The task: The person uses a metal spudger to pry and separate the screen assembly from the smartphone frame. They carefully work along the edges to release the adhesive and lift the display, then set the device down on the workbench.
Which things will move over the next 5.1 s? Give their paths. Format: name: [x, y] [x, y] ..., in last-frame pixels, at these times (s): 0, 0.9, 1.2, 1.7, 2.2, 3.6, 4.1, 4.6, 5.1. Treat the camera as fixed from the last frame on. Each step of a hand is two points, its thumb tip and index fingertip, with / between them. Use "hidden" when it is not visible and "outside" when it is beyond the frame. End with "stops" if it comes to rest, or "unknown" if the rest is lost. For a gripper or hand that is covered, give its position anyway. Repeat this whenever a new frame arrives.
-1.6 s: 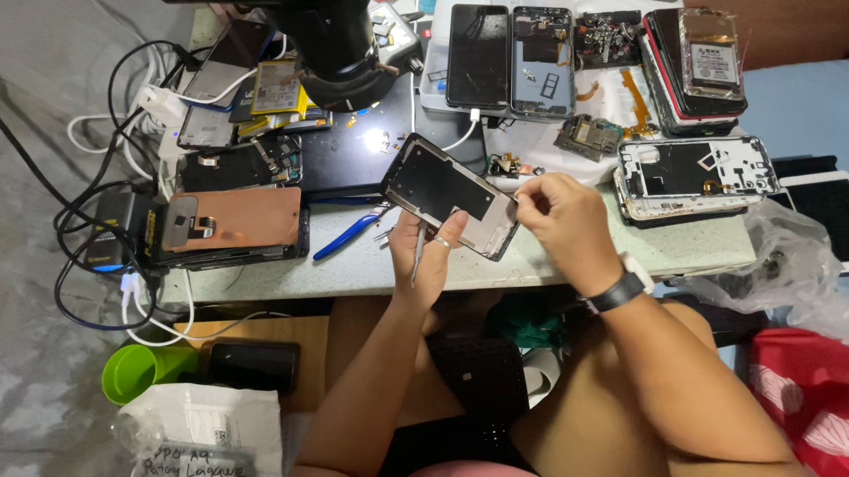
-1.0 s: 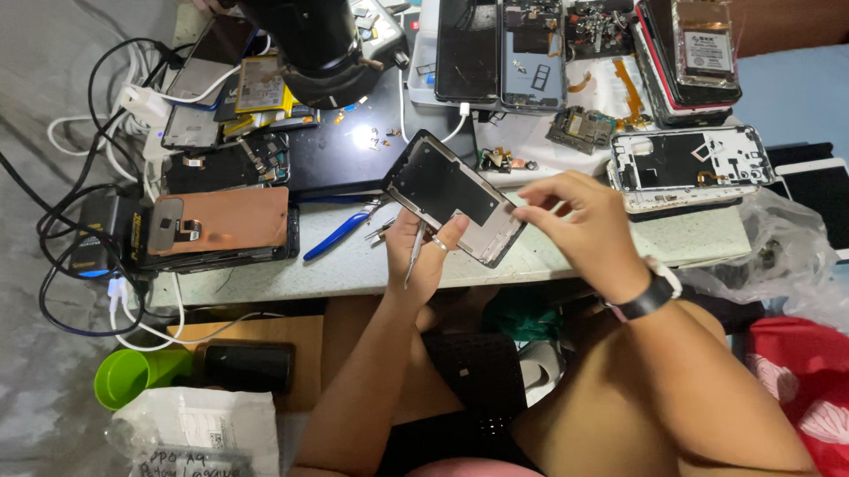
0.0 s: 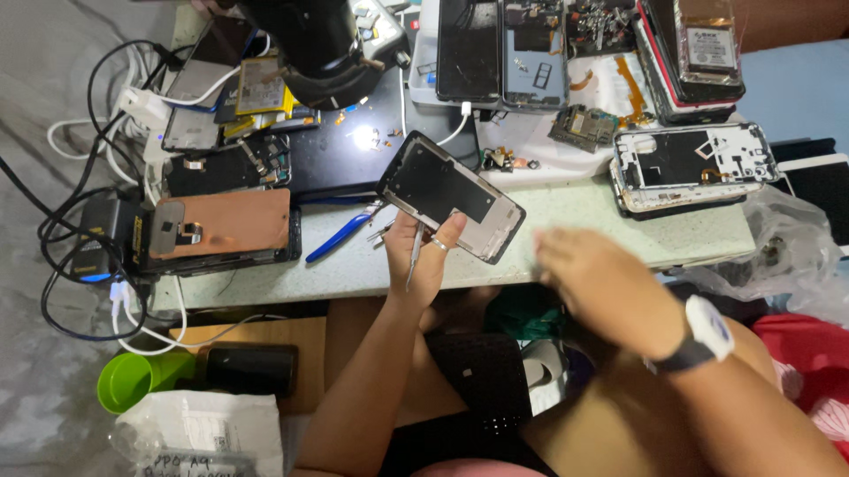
smartphone frame with black and silver plate: [451, 197] [464, 220] [467, 219] [466, 218] [468, 215] [454, 214] [450, 209] [441, 207] [427, 203]
left hand: [458, 222]/[450, 200] [469, 239]/[464, 221] [469, 239]/[463, 218] [469, 238]/[461, 216] [471, 238]/[464, 216] [450, 226]/[449, 205] [456, 228]/[451, 209] [453, 227]/[446, 214] [443, 222]/[430, 207]
right hand: [555, 276]/[536, 250] outside outside [637, 2]/outside outside [512, 228]/[507, 217] [520, 224]/[521, 219] [502, 213]/[511, 214] [485, 198]/[496, 200]

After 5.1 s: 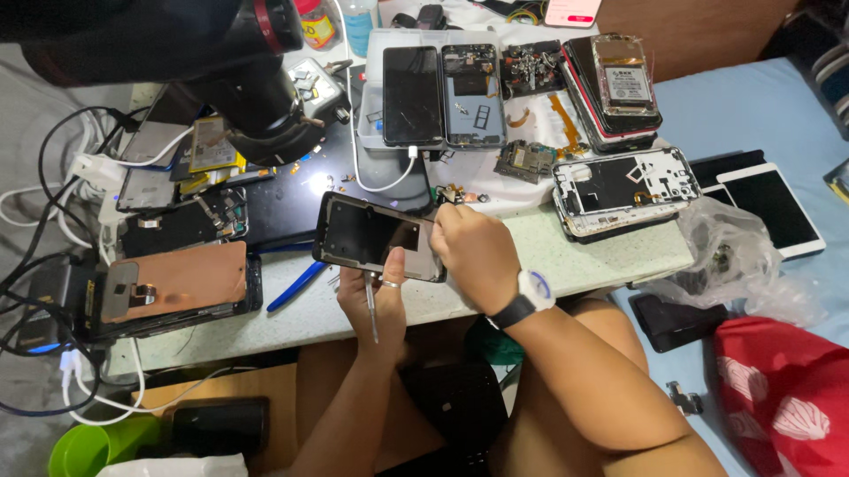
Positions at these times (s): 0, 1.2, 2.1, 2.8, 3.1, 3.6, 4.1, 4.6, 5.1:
smartphone frame with black and silver plate: [381, 238] [388, 239] [389, 241] [416, 250] [419, 253] [420, 257] [412, 248] [424, 208] [433, 198]
metal spudger: [371, 306] [375, 307] [368, 306] [377, 307] [373, 298] [370, 295] [369, 294] [381, 288] [380, 288]
left hand: [397, 256]/[384, 242] [405, 257]/[393, 243] [400, 257]/[392, 248] [423, 271]/[415, 249] [418, 267]/[417, 245] [415, 264]/[418, 246] [409, 261]/[412, 242] [424, 266]/[427, 247] [432, 276]/[428, 251]
right hand: [436, 229]/[446, 231] [443, 233]/[453, 235] [478, 220]/[484, 240] [456, 248]/[460, 243] [462, 245]/[459, 246] [464, 255]/[459, 255] [465, 255]/[459, 236] [466, 249]/[463, 235] [472, 240]/[474, 227]

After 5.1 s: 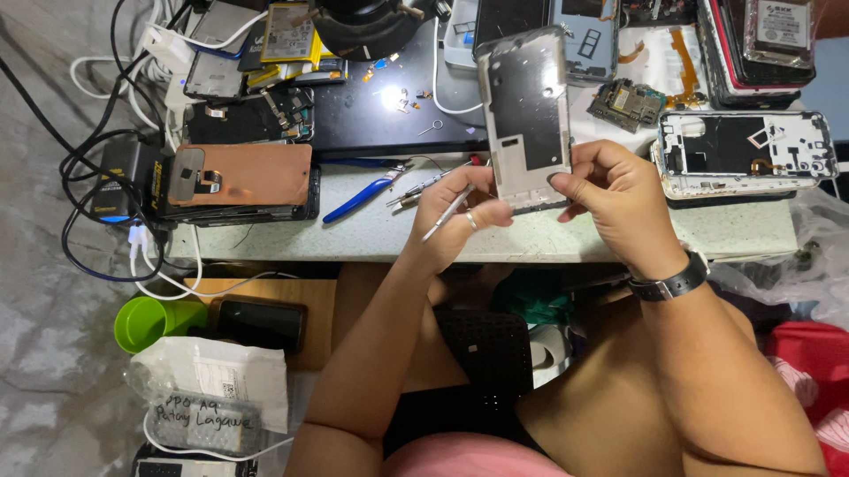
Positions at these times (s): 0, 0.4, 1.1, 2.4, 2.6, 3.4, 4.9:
smartphone frame with black and silver plate: [525, 122] [495, 144] [486, 135] [513, 154] [522, 159] [521, 170] [524, 168]
left hand: [506, 210]/[507, 182] [487, 183]/[500, 179] [485, 184]/[494, 182] [496, 196]/[508, 193] [498, 202]/[511, 201] stops
right hand: [560, 177]/[564, 163] [537, 190]/[545, 155] [521, 219]/[527, 212] [701, 87]/[712, 96] outside outside outside

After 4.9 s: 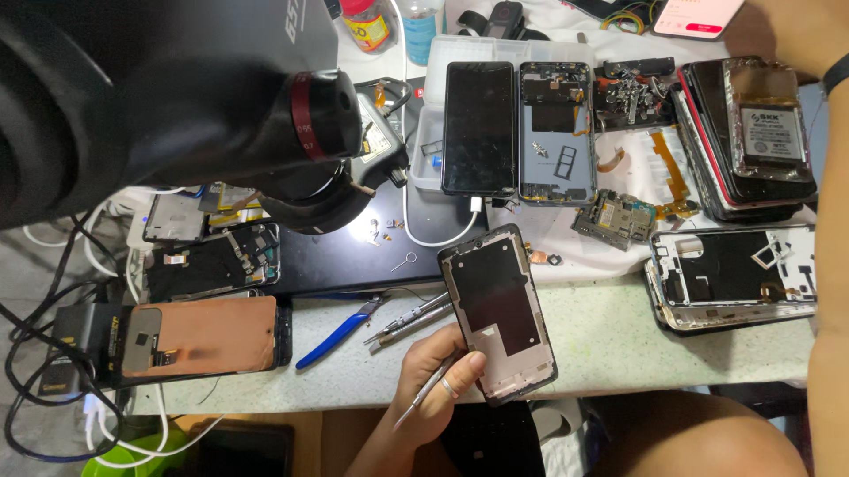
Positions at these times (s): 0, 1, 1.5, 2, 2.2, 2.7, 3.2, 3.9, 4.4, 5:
smartphone frame with black and silver plate: [499, 314] [497, 317] [498, 316] [495, 316] [494, 310] [488, 296] [507, 298] [499, 325] [537, 355] [552, 348]
metal spudger: [424, 391] [423, 392] [425, 392] [421, 389] [420, 384] [420, 366] [425, 386] [404, 376] [403, 371] [419, 367]
left hand: [477, 358]/[494, 345] [476, 359]/[491, 349] [475, 361]/[492, 348] [473, 359]/[490, 346] [472, 356]/[490, 342] [467, 339]/[483, 329] [486, 366]/[486, 342] [456, 332]/[465, 329] [451, 330]/[457, 318] [455, 330]/[468, 327]
right hand: [748, 36]/[741, 12] [766, 38]/[756, 11] [755, 34]/[762, 18] unknown

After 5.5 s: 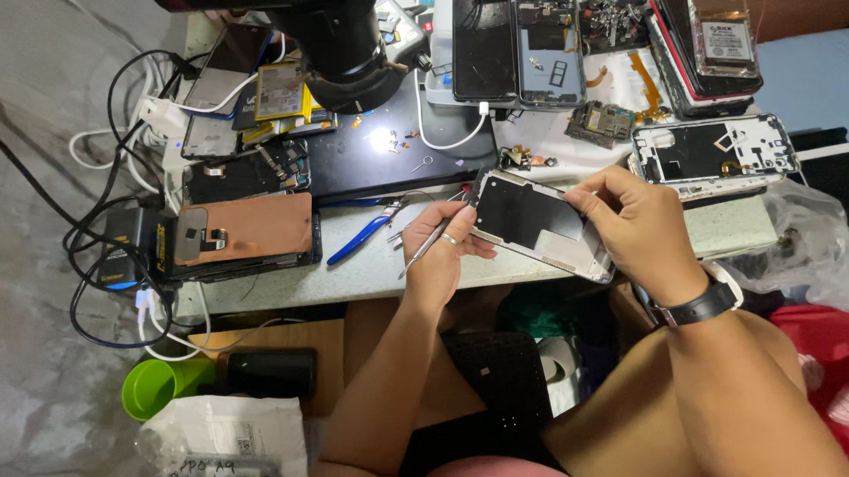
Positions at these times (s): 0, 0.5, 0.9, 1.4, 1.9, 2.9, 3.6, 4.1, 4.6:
smartphone frame with black and silver plate: [547, 227] [547, 243] [553, 250] [551, 257] [552, 259] [550, 264] [552, 259] [550, 261] [549, 269]
metal spudger: [430, 242] [432, 245] [441, 246] [445, 251] [448, 248] [457, 250] [461, 248] [455, 252] [452, 250]
left hand: [467, 211]/[475, 209] [476, 218]/[483, 217] [487, 224]/[492, 220] [490, 232]/[494, 227] [493, 232]/[498, 228] [499, 243]/[502, 241] [504, 241]/[507, 244] [498, 244]/[501, 241] [493, 235]/[501, 233]
right hand: [573, 196]/[577, 195] [596, 213]/[611, 216] [648, 275]/[654, 256] [658, 252]/[659, 235] [603, 236]/[597, 217] outside unknown

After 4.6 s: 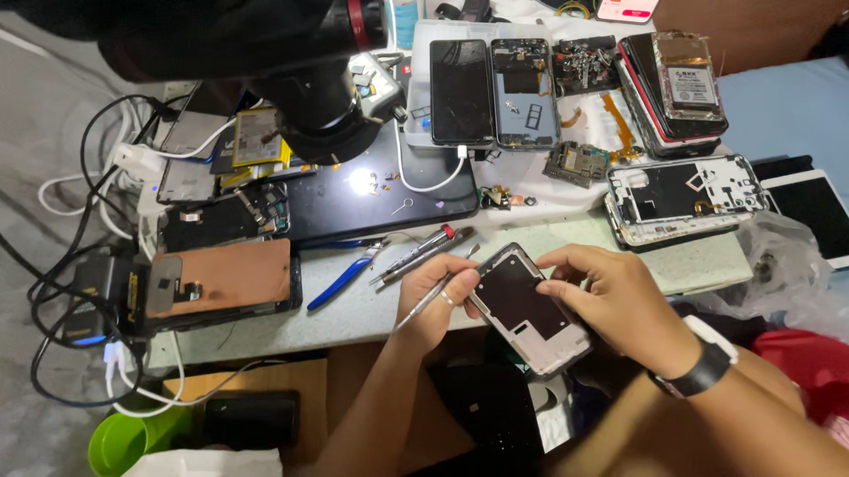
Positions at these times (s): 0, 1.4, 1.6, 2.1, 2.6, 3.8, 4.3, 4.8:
smartphone frame with black and silver plate: [528, 310] [524, 308] [525, 299] [524, 301] [515, 285] [497, 259] stops
left hand: [472, 277]/[480, 274] [459, 265]/[470, 263] [460, 265]/[470, 262] [463, 266]/[472, 264] [464, 266]/[472, 262] [454, 266]/[454, 255] stops
right hand: [541, 288]/[540, 264] [536, 274]/[523, 261] [536, 268]/[529, 264] [536, 266]/[528, 263] [534, 263]/[536, 249] [510, 238]/[521, 245] [511, 235]/[523, 242] [507, 235]/[515, 234]

